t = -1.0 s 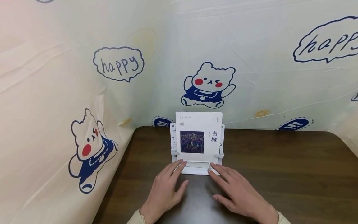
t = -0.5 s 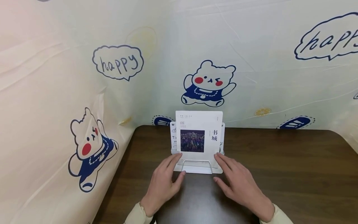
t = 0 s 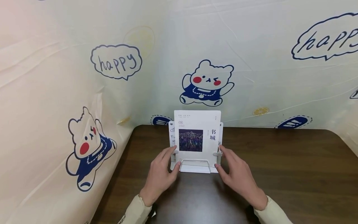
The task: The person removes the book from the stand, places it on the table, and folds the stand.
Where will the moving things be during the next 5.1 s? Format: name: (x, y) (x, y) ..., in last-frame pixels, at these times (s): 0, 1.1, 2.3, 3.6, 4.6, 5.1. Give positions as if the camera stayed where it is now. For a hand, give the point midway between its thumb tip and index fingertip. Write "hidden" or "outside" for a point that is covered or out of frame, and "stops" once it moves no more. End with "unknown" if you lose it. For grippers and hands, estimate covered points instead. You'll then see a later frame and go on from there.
white book with dark cover picture: (197, 138) (197, 138) (196, 137) (197, 137) (196, 132) (196, 128)
left hand: (173, 154) (171, 143) (172, 140) (171, 141) (169, 135) (169, 132)
right hand: (212, 156) (213, 144) (213, 140) (212, 140) (211, 134) (212, 131)

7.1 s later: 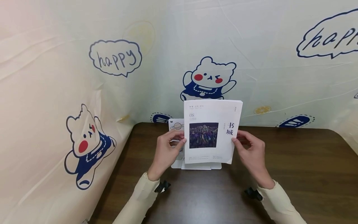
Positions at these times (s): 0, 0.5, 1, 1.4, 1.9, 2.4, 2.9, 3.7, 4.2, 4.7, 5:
white book with dark cover picture: (211, 133) (219, 139) (231, 144) (239, 149) (250, 155) (255, 161) (255, 166) (255, 172) (254, 174) stops
left hand: (181, 138) (188, 143) (201, 147) (210, 150) (220, 155) (225, 160) (226, 165) (224, 170) (223, 173) stops
right hand: (228, 135) (236, 141) (248, 146) (257, 151) (268, 156) (272, 160) (271, 163) (268, 168) (266, 170) (267, 171) (267, 173)

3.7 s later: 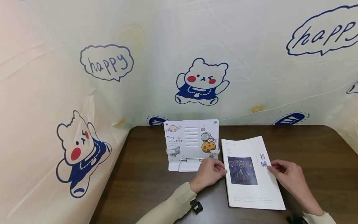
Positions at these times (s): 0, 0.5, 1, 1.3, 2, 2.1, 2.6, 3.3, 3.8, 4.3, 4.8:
left hand: (221, 171) (220, 173) (221, 174) (221, 174) (220, 175) (220, 174) (220, 174) (218, 169) (205, 159) (188, 154) (174, 147)
right hand: (265, 167) (263, 169) (264, 170) (264, 172) (263, 173) (263, 173) (264, 172) (254, 165) (243, 157) (234, 153) (226, 148)

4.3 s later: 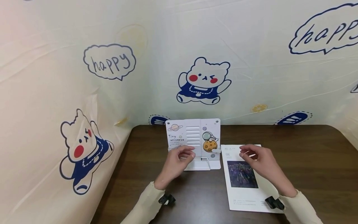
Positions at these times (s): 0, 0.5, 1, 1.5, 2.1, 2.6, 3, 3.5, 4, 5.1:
white folding book stand with space cartoons: (194, 143) (194, 143) (194, 143) (194, 143) (194, 144) (194, 144) (193, 143) (192, 145) (190, 145) (190, 150)
left hand: (190, 153) (176, 146) (165, 140) (162, 139) (165, 142) (165, 143) (163, 146) (163, 149) (164, 154) (180, 164)
right hand: (235, 153) (228, 147) (223, 142) (219, 141) (215, 139) (214, 140) (214, 140) (209, 138) (204, 139) (189, 149)

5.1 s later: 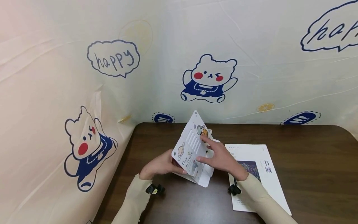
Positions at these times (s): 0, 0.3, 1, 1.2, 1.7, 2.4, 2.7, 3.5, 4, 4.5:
white folding book stand with space cartoons: (194, 149) (195, 149) (195, 149) (195, 149) (195, 149) (200, 150) (202, 150) (202, 150) (202, 150) (199, 149)
left hand: (183, 163) (189, 164) (183, 155) (184, 155) (183, 158) (185, 157) (185, 158) (185, 161) (188, 157) (189, 147)
right hand: (193, 148) (192, 152) (189, 157) (188, 158) (187, 160) (194, 159) (196, 158) (198, 158) (196, 158) (193, 158)

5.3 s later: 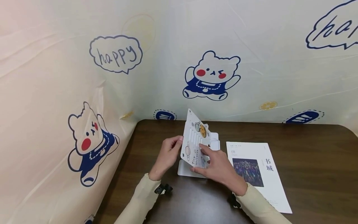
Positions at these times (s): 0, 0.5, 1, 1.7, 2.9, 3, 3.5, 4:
white folding book stand with space cartoons: (196, 146) (193, 144) (192, 146) (191, 149) (192, 153) stops
left hand: (180, 139) (175, 140) (169, 143) (162, 150) (163, 161) stops
right hand: (189, 158) (189, 160) (191, 164) (190, 170) (190, 172) (190, 172) (189, 169) (193, 137)

